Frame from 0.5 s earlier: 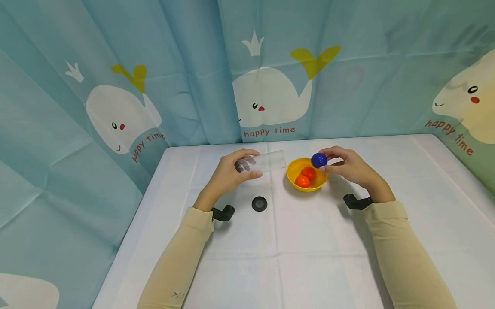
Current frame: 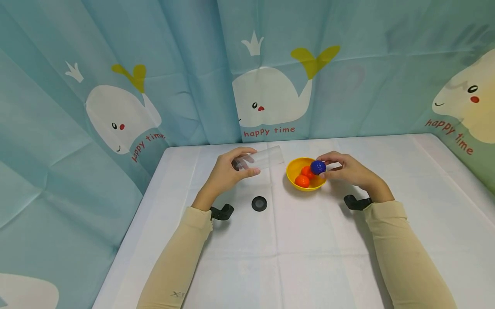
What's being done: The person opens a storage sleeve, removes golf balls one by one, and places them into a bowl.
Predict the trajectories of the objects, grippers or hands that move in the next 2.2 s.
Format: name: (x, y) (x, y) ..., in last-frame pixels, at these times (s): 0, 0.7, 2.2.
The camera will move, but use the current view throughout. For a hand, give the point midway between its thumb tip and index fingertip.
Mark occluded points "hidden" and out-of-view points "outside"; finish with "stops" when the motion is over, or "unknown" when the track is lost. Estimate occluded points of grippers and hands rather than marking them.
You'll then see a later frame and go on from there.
blue golf ball: (318, 167) (315, 178) (314, 178)
clear plastic storage sleeve: (259, 159) (254, 150) (237, 163)
left hand: (259, 162) (253, 153) (241, 167)

